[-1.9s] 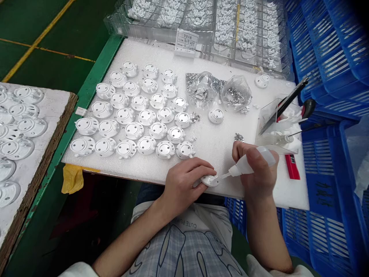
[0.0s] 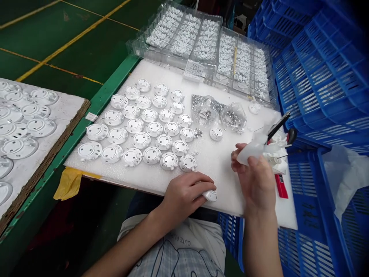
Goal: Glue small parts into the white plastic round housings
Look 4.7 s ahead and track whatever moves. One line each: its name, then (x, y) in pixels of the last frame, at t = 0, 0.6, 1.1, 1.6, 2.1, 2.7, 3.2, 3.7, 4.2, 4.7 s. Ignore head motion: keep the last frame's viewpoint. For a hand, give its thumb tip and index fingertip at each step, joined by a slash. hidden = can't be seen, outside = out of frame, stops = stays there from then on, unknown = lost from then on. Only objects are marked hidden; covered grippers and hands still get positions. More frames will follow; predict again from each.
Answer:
translucent glue squeeze bottle: (251, 151) (232, 142) hidden hidden hidden (228, 141) stops
tiny silver metal part: hidden hidden hidden hidden (198, 134) (220, 171) (223, 172) (217, 183) (222, 183) hidden
left hand: (206, 186)/(216, 189) (202, 191)/(215, 193) (200, 192)/(213, 194) (202, 193)/(213, 196) (202, 194)/(214, 195) (204, 190)/(214, 193) (204, 190)/(216, 193) (209, 194)/(220, 192) (209, 197)/(227, 191) (214, 198)/(224, 191)
right hand: (247, 155)/(238, 148) (220, 147)/(233, 140) (192, 138)/(191, 134) (198, 137)/(196, 136) (200, 133)/(198, 135) (222, 174)/(219, 174) (225, 175)/(223, 174) (221, 184)/(217, 185) (232, 192)/(222, 185) (298, 151)/(296, 159)

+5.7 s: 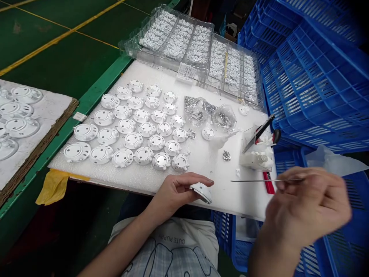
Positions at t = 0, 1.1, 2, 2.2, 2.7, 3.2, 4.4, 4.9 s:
white round plastic housing: (201, 192) (200, 191) (207, 192) (211, 197) (214, 211) (205, 196) (205, 202) (205, 198)
thin metal needle rod: (265, 181) (313, 172) (272, 159) stops
tiny silver metal part: hidden hidden hidden (219, 186) (217, 183) (217, 195) (211, 204) (210, 205)
left hand: (205, 194)/(214, 188) (204, 191)/(213, 184) (210, 195)/(219, 185) (211, 198)/(222, 189) (208, 206)/(226, 197) (206, 189)/(212, 191) (207, 197)/(212, 203) (207, 201)/(214, 205)
right hand: (325, 179)/(304, 190) outside/(344, 191) (223, 193)/(221, 193) (220, 188)/(217, 186) (219, 185)/(218, 184) (220, 199)/(220, 203) (215, 204)/(215, 212) (212, 206)/(214, 214)

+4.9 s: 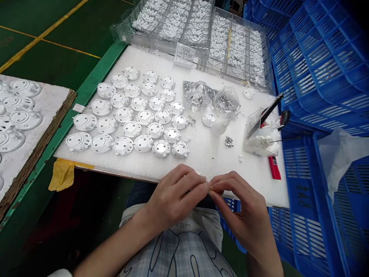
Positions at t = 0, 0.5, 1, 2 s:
white round plastic housing: (203, 181) (203, 185) (207, 189) (196, 177)
tiny silver metal part: (209, 189) (212, 188) (214, 193) (202, 180)
left hand: (205, 184)/(212, 188) (205, 178)/(212, 184) (209, 186)/(215, 191) (190, 170)/(202, 174)
right hand: (212, 190)/(213, 197) (213, 188)/(212, 192) (214, 192)/(215, 196) (215, 174)/(212, 174)

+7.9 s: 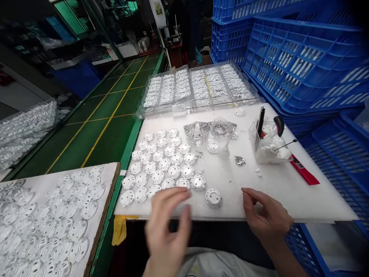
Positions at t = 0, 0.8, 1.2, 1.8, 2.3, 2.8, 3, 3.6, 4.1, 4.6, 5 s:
white round plastic housing: (213, 197) (229, 205) (243, 208) (224, 189) (227, 195) (214, 206) (217, 201) (229, 198) (229, 193) stops
small white wad: hidden hidden hidden (202, 171) (202, 171) (202, 171) (201, 172) (244, 183) (238, 191) (240, 193) (245, 190)
left hand: (197, 206)/(200, 193) (233, 216)/(221, 195) (253, 218)/(235, 196) (224, 187)/(225, 188) (231, 194)/(230, 191) (221, 206)/(218, 200) (224, 201)/(219, 196) (232, 196)/(233, 194) (228, 193)/(231, 189) (230, 193)/(230, 189) (228, 194)/(226, 188)
right hand: (244, 191)/(241, 192) (245, 197)/(242, 196) (243, 199)/(244, 200) (255, 192)/(253, 189) (255, 177)/(257, 178) (210, 172)/(202, 168) (204, 171)/(202, 172) (241, 184)/(240, 182) (236, 193)/(236, 189) (239, 192)/(239, 190) (243, 190)/(244, 188)

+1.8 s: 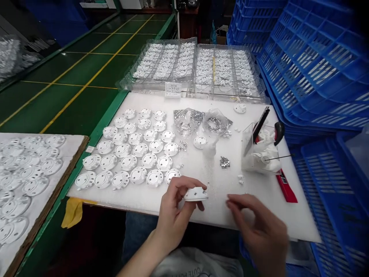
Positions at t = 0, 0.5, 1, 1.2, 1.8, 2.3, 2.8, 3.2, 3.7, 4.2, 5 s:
white round plastic housing: (196, 195) (197, 202) (178, 214) (183, 209) (200, 204) (201, 198) (201, 199) (200, 197) (198, 200) (190, 201) (188, 197)
small white wad: (179, 166) (179, 166) (179, 166) (179, 167) (221, 190) (212, 197) (213, 200) (219, 199) (217, 200) (215, 200) (206, 209)
left hand: (196, 193)/(197, 193) (202, 202)/(203, 198) (186, 217)/(185, 208) (191, 211)/(188, 203) (204, 202)/(206, 200) (201, 198)/(204, 194) (202, 198)/(203, 195) (200, 199)/(199, 193) (204, 201)/(197, 196) (195, 201)/(195, 195) (195, 200)/(193, 194)
right hand: (230, 201)/(228, 198) (235, 186)/(237, 186) (188, 170)/(181, 163) (181, 167)/(180, 167) (218, 190)/(217, 188) (210, 199)/(210, 196) (213, 200)/(213, 198) (218, 199)/(219, 196) (217, 201)/(217, 199) (215, 199)/(215, 198) (206, 208)/(209, 211)

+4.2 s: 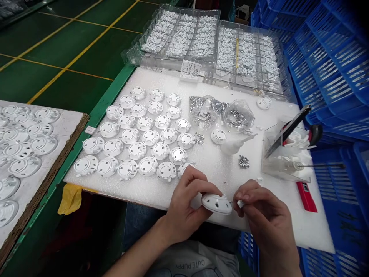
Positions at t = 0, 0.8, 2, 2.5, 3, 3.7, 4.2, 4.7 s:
white round plastic housing: (217, 204) (215, 199) (220, 201) (219, 203) (218, 200) (218, 199) (219, 198) (222, 191)
small white wad: (240, 203) (239, 216) (229, 205) (228, 203) hidden hidden hidden hidden
left hand: (224, 205)/(221, 197) (224, 204)/(221, 197) (225, 203)/(231, 198) (225, 204)/(229, 202) (221, 201)/(225, 198) (219, 201)/(228, 197) (222, 198)/(230, 196) (220, 195)/(229, 185)
right hand: (241, 203)/(242, 202) (243, 218)/(243, 219) (232, 206)/(231, 210) (231, 205)/(231, 210) (227, 200)/(225, 202) (224, 196)/(230, 197) (228, 205)/(232, 207) (236, 190)/(230, 186)

